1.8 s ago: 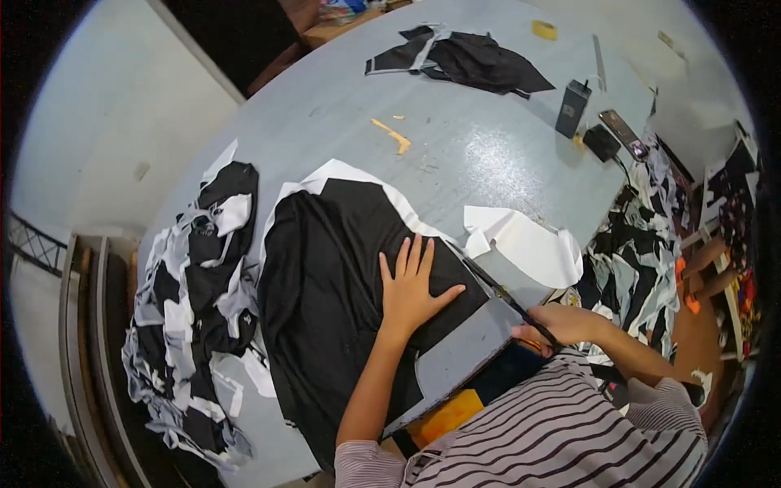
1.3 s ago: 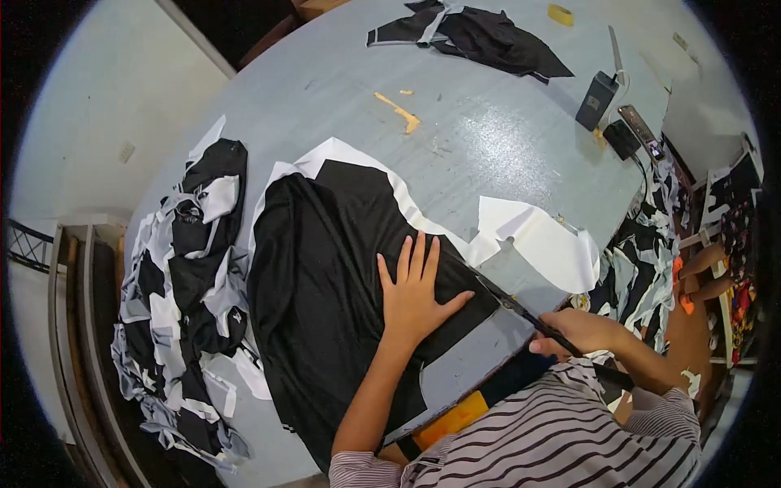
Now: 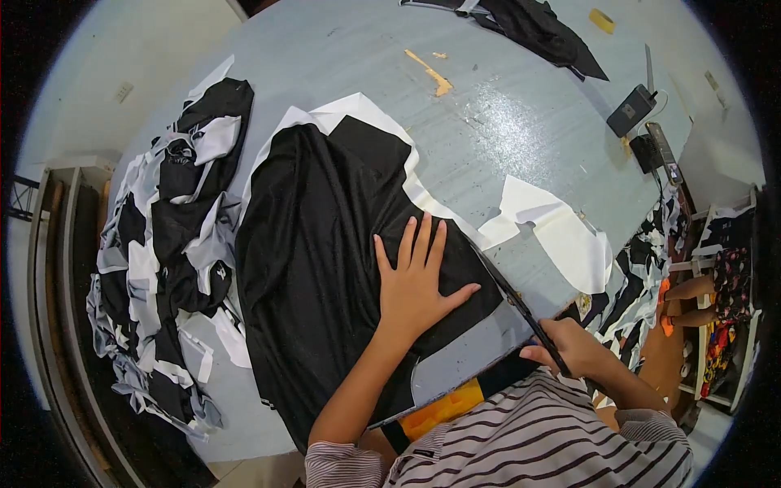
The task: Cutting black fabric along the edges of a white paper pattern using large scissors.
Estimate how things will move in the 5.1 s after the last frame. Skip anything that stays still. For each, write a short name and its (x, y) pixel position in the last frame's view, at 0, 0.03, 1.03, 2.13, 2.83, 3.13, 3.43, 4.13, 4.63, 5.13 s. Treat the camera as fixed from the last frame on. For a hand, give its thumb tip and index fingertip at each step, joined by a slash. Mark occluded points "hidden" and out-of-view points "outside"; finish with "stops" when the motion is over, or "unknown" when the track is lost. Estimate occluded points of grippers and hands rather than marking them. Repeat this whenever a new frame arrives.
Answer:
large black scissors: (519, 303) (519, 303) (514, 288) (528, 284) (525, 272) (531, 274) (525, 268) stops
right hand: (520, 355)/(547, 348) (521, 355)/(548, 349) (514, 342)/(544, 335) (530, 343)/(558, 330) (526, 327)/(554, 321) (539, 328)/(555, 319) (532, 322)/(550, 314) (527, 322)/(553, 316) (528, 317)/(551, 315) (532, 324)/(553, 319)

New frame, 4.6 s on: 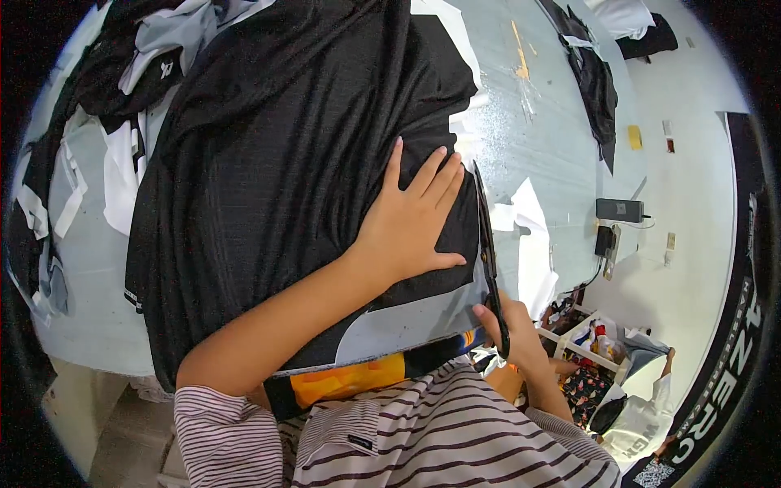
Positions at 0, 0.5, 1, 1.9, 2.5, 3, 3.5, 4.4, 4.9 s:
large black scissors: (488, 256) (489, 261) (485, 253) (486, 259) (483, 247) (551, 285) (621, 332) (559, 253) (478, 216)
black fabric panel with white border: (303, 165) (303, 165) (303, 165) (303, 165) (303, 165) (361, 157) (473, 224) (392, 179) (329, 144)
white offcut piece: (532, 242) (532, 242) (532, 242) (532, 242) (532, 242) (542, 271) (541, 312) hidden hidden
right hand: (473, 310)/(488, 317) (475, 317)/(489, 322) (470, 313)/(486, 315) (479, 312)/(489, 313) (480, 299)/(492, 307) (538, 327)/(549, 336) (593, 361)/(588, 368) (544, 306)/(537, 311) (445, 277)/(440, 279)

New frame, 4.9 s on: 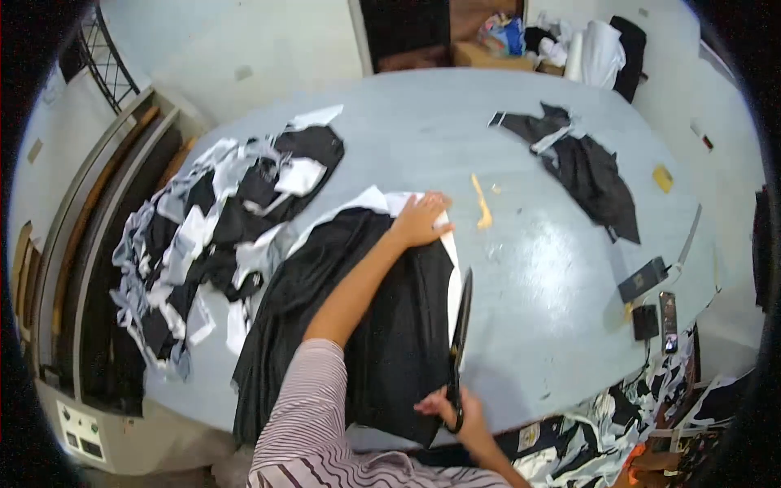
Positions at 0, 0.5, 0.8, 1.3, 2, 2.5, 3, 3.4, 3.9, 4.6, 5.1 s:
large black scissors: (458, 350) (491, 334) (477, 331) (491, 329) (507, 443) (501, 423) (498, 408) (498, 410) (500, 414) (497, 423) (493, 403)
black fabric panel with white border: (360, 317) (395, 298) (379, 310) (377, 289) (385, 295) stops
left hand: (446, 228)/(440, 197) (468, 215)/(459, 199) (345, 304)/(319, 285) (378, 256)/(372, 233) (475, 398)/(482, 358) (476, 392)/(483, 345) (469, 386)/(475, 326) stops
right hand: (429, 398)/(432, 401) (460, 371)/(461, 378) (450, 370)/(452, 377) (466, 366)/(468, 371) (507, 487)/(506, 482) (494, 462)/(502, 462) (487, 459)/(508, 454) (485, 461)/(506, 450) (489, 461)/(510, 458) (478, 459)/(498, 464) (470, 447)/(494, 450)

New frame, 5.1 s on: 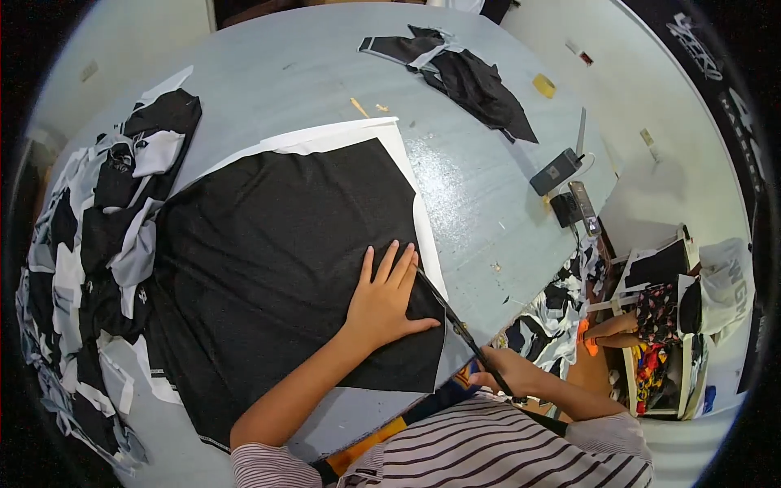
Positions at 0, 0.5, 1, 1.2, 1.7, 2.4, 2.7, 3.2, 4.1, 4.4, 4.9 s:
large black scissors: (460, 327) (462, 331) (463, 332) (460, 325) (457, 325) (458, 332) (452, 320) (447, 316) (441, 308) stops
left hand: (436, 321)/(414, 258) (438, 323)/(413, 256) (438, 324)/(412, 253) (439, 322)/(409, 250) (441, 321)/(410, 254) (441, 321)/(411, 254) (419, 301)/(408, 249) unknown
right hand: (466, 380)/(483, 371) (466, 381)/(477, 374) (464, 381)/(480, 379) (458, 376)/(476, 373) (448, 381)/(476, 372) (453, 375)/(472, 379) (448, 363)/(465, 369) (439, 357)/(458, 368) (431, 355)/(457, 366) stops

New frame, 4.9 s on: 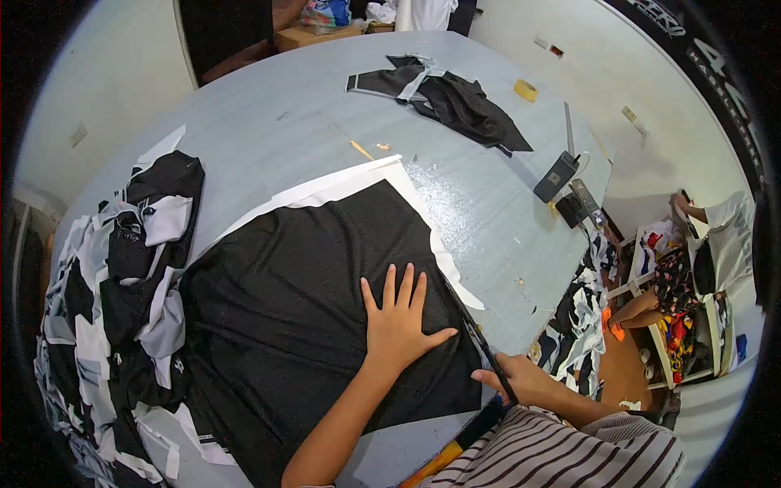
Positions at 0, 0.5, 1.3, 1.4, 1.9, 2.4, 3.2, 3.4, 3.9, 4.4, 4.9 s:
large black scissors: (475, 331) (478, 333) (478, 328) (477, 328) (478, 329) (479, 332) (474, 321) (471, 319) (474, 319) (475, 318) (474, 312)
right hand: (473, 376)/(498, 378) (477, 377)/(500, 381) (474, 365)/(496, 373) (476, 368)/(498, 371) (474, 367)/(499, 374) (475, 372)/(502, 377) (471, 361)/(493, 362) (468, 358)/(491, 362) (471, 356)/(497, 367) (471, 354)/(494, 358) (472, 343)/(490, 355)

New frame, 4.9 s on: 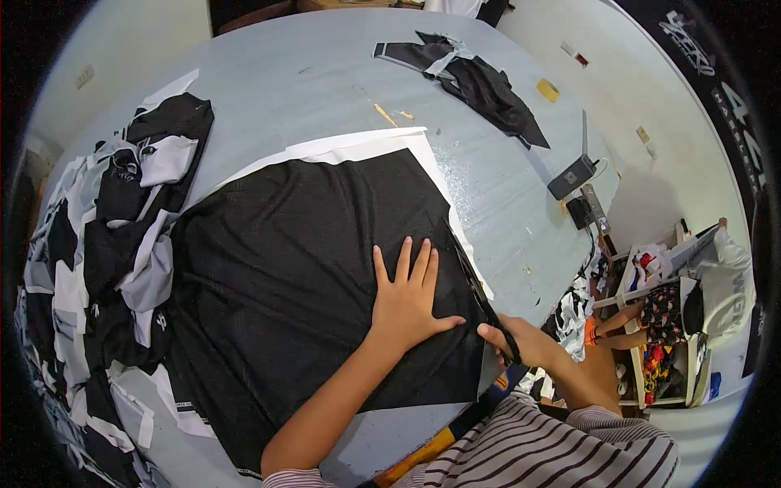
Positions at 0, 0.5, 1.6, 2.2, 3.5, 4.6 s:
black fabric panel with white border: (322, 279) (322, 279) (307, 311) (324, 300) stops
right hand: (478, 326)/(490, 342) (476, 329)/(491, 342) (502, 324)/(513, 330) (504, 329)/(507, 336) (481, 332)/(502, 332) (484, 330)/(504, 327)

